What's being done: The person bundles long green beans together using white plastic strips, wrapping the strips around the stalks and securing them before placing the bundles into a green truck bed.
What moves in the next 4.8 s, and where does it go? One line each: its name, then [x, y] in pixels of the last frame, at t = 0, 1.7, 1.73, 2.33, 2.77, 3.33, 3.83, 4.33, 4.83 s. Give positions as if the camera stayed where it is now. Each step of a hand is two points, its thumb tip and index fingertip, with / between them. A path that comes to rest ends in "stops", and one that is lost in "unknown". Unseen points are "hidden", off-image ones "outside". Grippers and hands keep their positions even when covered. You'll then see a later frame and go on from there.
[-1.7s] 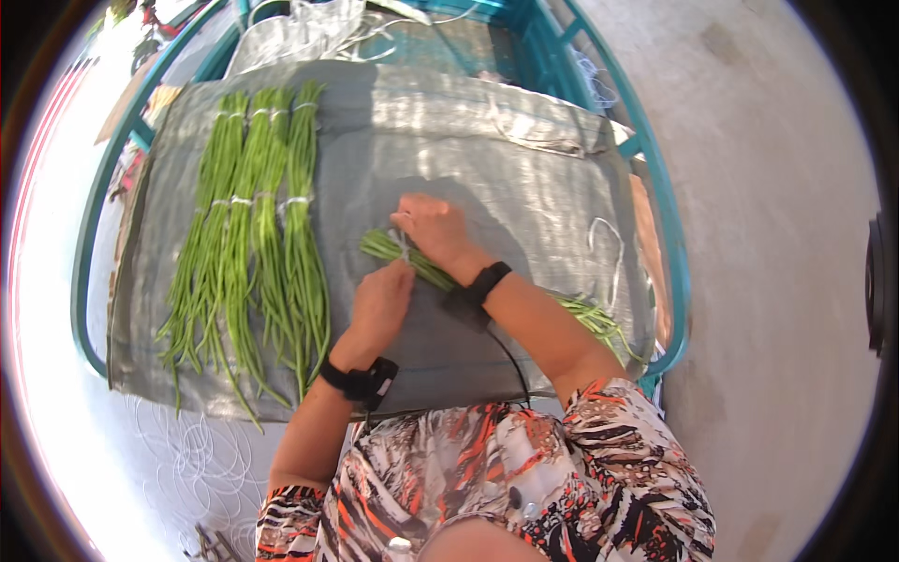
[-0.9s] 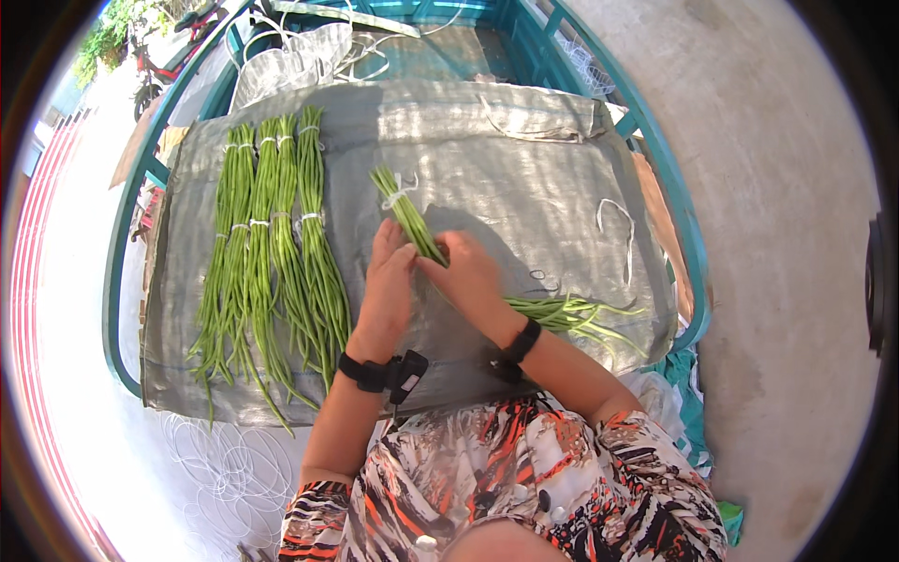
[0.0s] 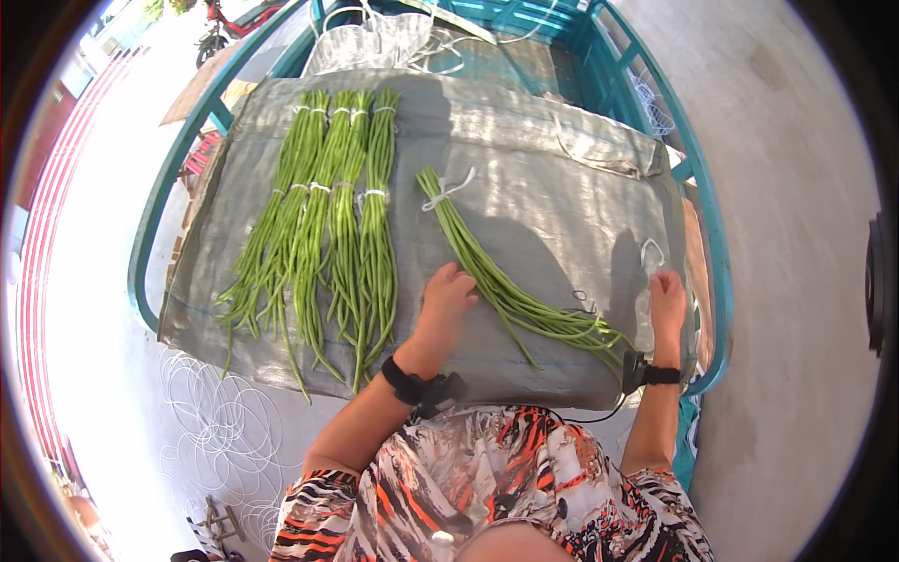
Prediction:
bundle of long green beans: [492, 281] [474, 297] [473, 298] [477, 295] [470, 306] stops
white plastic strip: [652, 260] [532, 275] [531, 276] [537, 272] [492, 290] [456, 297] [484, 280] stops
left hand: [469, 277]/[468, 261] [471, 271]/[480, 274] [474, 273]/[482, 276] [476, 290]/[478, 267] [462, 309]/[457, 294] [429, 267]/[441, 280] [488, 292]/[485, 283] [474, 285]/[467, 283] [477, 276]/[466, 275]
right hand: [655, 279]/[659, 280] [493, 281]/[493, 281] [493, 282]/[493, 283] [501, 295]/[488, 293] [502, 289]/[489, 284] [504, 280]/[496, 274] [498, 275]/[489, 261] [505, 281]/[504, 272] [490, 293]/[492, 290]

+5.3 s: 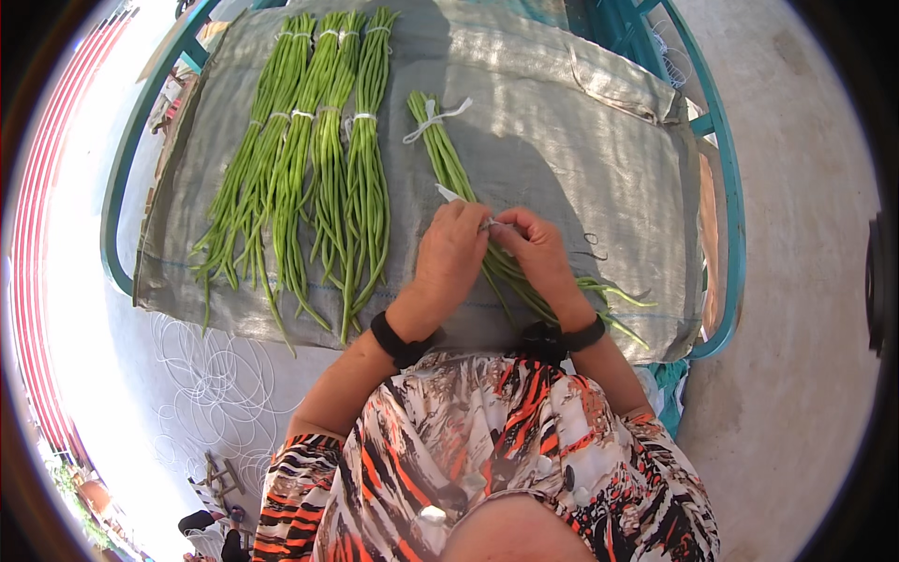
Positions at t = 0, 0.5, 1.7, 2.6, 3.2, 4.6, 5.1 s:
bundle of long green beans: [494, 256] [494, 256] [494, 256] [494, 256] [475, 236] [398, 157] [360, 171]
white plastic strip: [487, 222] [485, 226] [483, 217] [487, 220] [503, 216] [458, 158] [444, 181]
white plastic strip: [431, 121] [431, 121] [431, 121] [431, 121] [451, 107] [450, 69] [443, 29]
left hand: [482, 233]/[485, 215] [481, 235]/[475, 229] [471, 247]/[474, 237] [481, 253]/[475, 243] [476, 265]/[470, 245] [464, 232]/[449, 209] [431, 88]/[386, 52]
right hand: [497, 229]/[494, 227] [495, 232]/[493, 229] [496, 218]/[498, 223] [493, 197]/[498, 197] [469, 165]/[489, 166] [461, 123]/[452, 122] [454, 139]/[434, 104]

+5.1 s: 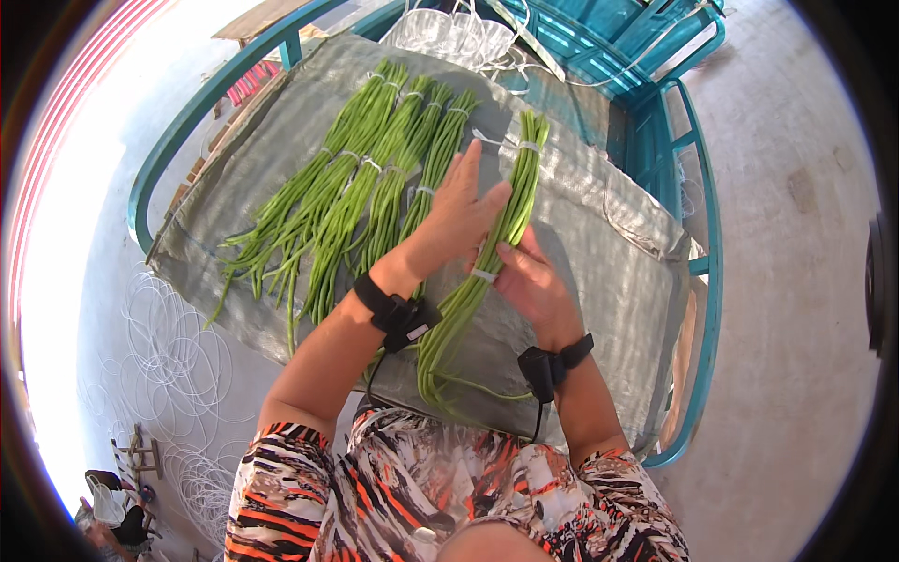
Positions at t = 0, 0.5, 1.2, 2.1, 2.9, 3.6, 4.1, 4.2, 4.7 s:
bundle of long green beans: [485, 274] [475, 300] [466, 286] [494, 220] [456, 196] [453, 200] [444, 198] stops
white plastic strip: [483, 275] [473, 305] [465, 288] [494, 220] [456, 196] [454, 197] [444, 196] stops
white plastic strip: [527, 146] [496, 153] [488, 157] [511, 116] [484, 123] [484, 127] [480, 127] stops
left hand: [498, 193]/[470, 144] [483, 148]/[517, 156] [484, 176]/[489, 182] [494, 304]/[497, 296] [453, 308]/[423, 259] [450, 304]/[417, 259] [449, 306]/[417, 264] [450, 309]/[419, 266] [452, 317]/[429, 271]
right hand: [507, 246]/[496, 207] [491, 271]/[471, 224] [485, 230]/[480, 205] [507, 158]/[503, 149] [473, 146]/[469, 149] [474, 191]/[455, 175] [461, 174]/[470, 167] stops

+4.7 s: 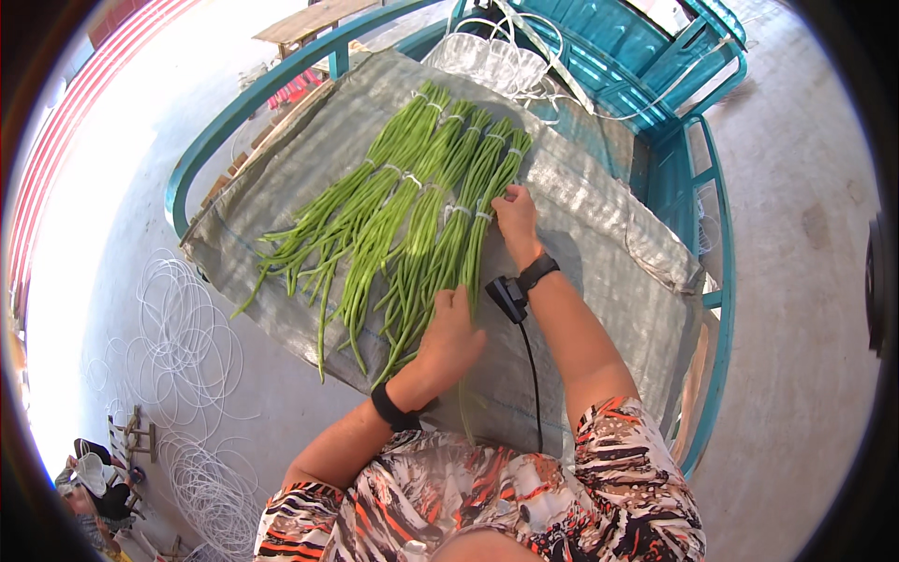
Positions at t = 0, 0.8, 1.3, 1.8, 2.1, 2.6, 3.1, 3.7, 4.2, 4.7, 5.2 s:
bundle of long green beans: [412, 180] [412, 180] [412, 180] [412, 180] [412, 180] [412, 180] [412, 180] [412, 180] [412, 180] [426, 192] [434, 194]
bundle of long green beans: [386, 167] [386, 167] [386, 167] [386, 167] [386, 167] [413, 180] [384, 160] [404, 178] [391, 179] [409, 188] [416, 187]
left hand: [479, 333]/[461, 286] [380, 380]/[388, 357] [359, 372]/[373, 355] [319, 263]/[347, 221] [387, 94]/[394, 101] [422, 147]/[413, 142] [414, 109]/[406, 108] [423, 164]/[414, 141] [383, 183]/[371, 190] [426, 191]/[432, 159] [431, 210]/[449, 177]
right hand: [496, 197]/[510, 189] [519, 364]/[522, 350] [519, 359]/[518, 352] [520, 361]/[521, 354] [523, 366]/[532, 358] [522, 374]/[534, 365] [524, 373]/[537, 364] [529, 374]/[538, 366] [532, 373]/[537, 366] [530, 374]/[538, 366] [468, 225]/[485, 221]

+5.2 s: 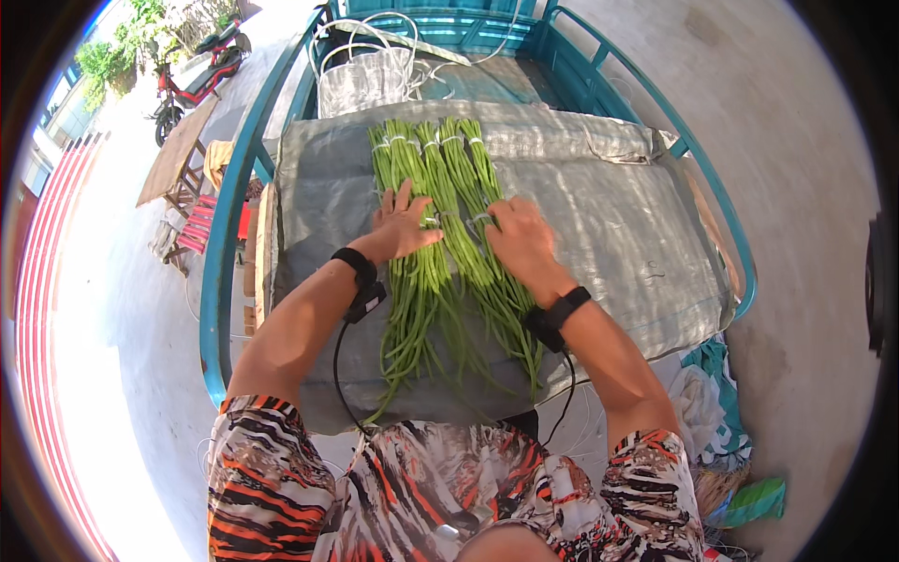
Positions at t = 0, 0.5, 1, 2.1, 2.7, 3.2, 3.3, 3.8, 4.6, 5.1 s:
bundle of long green beans: [492, 214] [488, 204] [487, 204] [489, 123] [455, 198] [399, 261] [407, 207] [421, 218] [417, 223] [434, 223]
bundle of long green beans: [478, 218] [470, 208] [470, 204] [453, 124] [433, 205] hidden hidden hidden hidden [444, 222]
white plastic strip: hidden hidden hidden [483, 124] [449, 193] hidden hidden hidden hidden hidden
white plastic strip: [475, 142] [475, 141] [477, 142] [470, 55] [414, 132] hidden hidden hidden hidden [411, 133]
right hand: [489, 228]/[496, 215] [478, 214]/[501, 198] [475, 222]/[506, 205] [456, 140]/[476, 127] [449, 211]/[478, 195] [405, 249]/[425, 218] [406, 253]/[429, 222] [376, 274]/[413, 224] [401, 295]/[431, 259] [489, 342]/[502, 317]

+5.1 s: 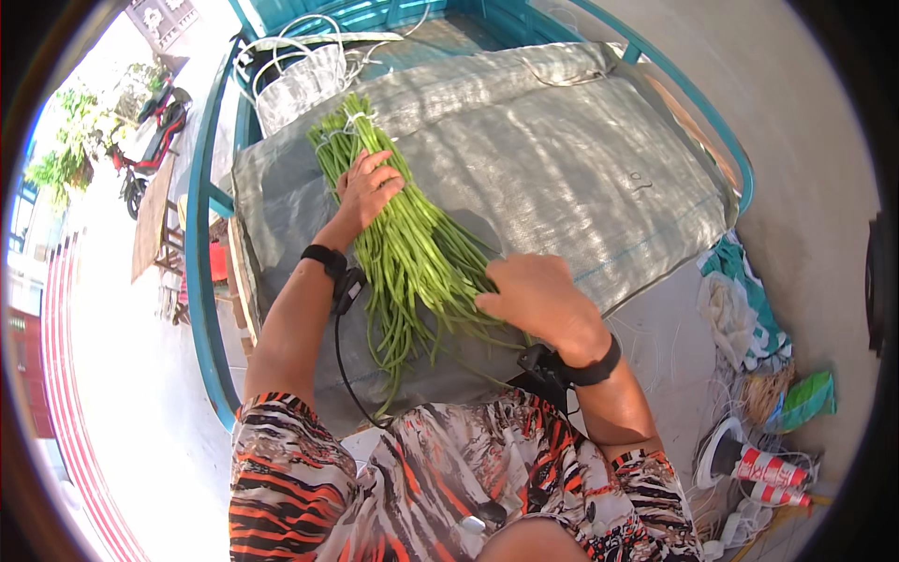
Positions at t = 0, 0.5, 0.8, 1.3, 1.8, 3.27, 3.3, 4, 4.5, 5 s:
bundle of long green beans: [407, 200] [413, 181] [405, 184] [400, 170] [396, 140] [651, 93] [661, 97] [687, 125] stops
bundle of long green beans: [398, 205] [398, 205] [388, 187] [375, 175] [361, 149] [665, 104] [673, 107] [685, 127] stops
bundle of long green beans: hidden hidden hidden [394, 194] [390, 168] [665, 126] [672, 129] [694, 122] stops
bundle of long green beans: hidden hidden hidden [371, 189] [375, 168] [629, 127] [638, 131] [669, 120] hidden hidden
bundle of long green beans: [374, 225] [378, 200] [375, 198] [363, 185] [366, 164] [612, 135] [623, 143] [662, 114] hidden hidden
white plastic strip: hidden [407, 179] [400, 180] [395, 165] [387, 135] [663, 88] [671, 93] [692, 124] stops
white plastic strip: [357, 121] [377, 114] [373, 119] [382, 114] [382, 108] hidden hidden [642, 50] [648, 78] [648, 78]
left hand: [394, 189]/[397, 182] [372, 197]/[369, 200] [372, 198]/[377, 208] [371, 187]/[389, 189] [353, 143]/[397, 139] [546, 93]/[596, 108] [556, 98]/[604, 114] [653, 103]/[644, 116] [608, 158]/[611, 162] [401, 275]/[399, 265]
right hand: [482, 304]/[491, 274] [446, 212]/[458, 192] [425, 192]/[441, 207] [403, 178]/[397, 193] [400, 156]/[385, 181] [694, 135]/[650, 147] [704, 143]/[661, 155] [700, 166]/[696, 139] [684, 205]/[686, 175] [694, 218]/[697, 212]

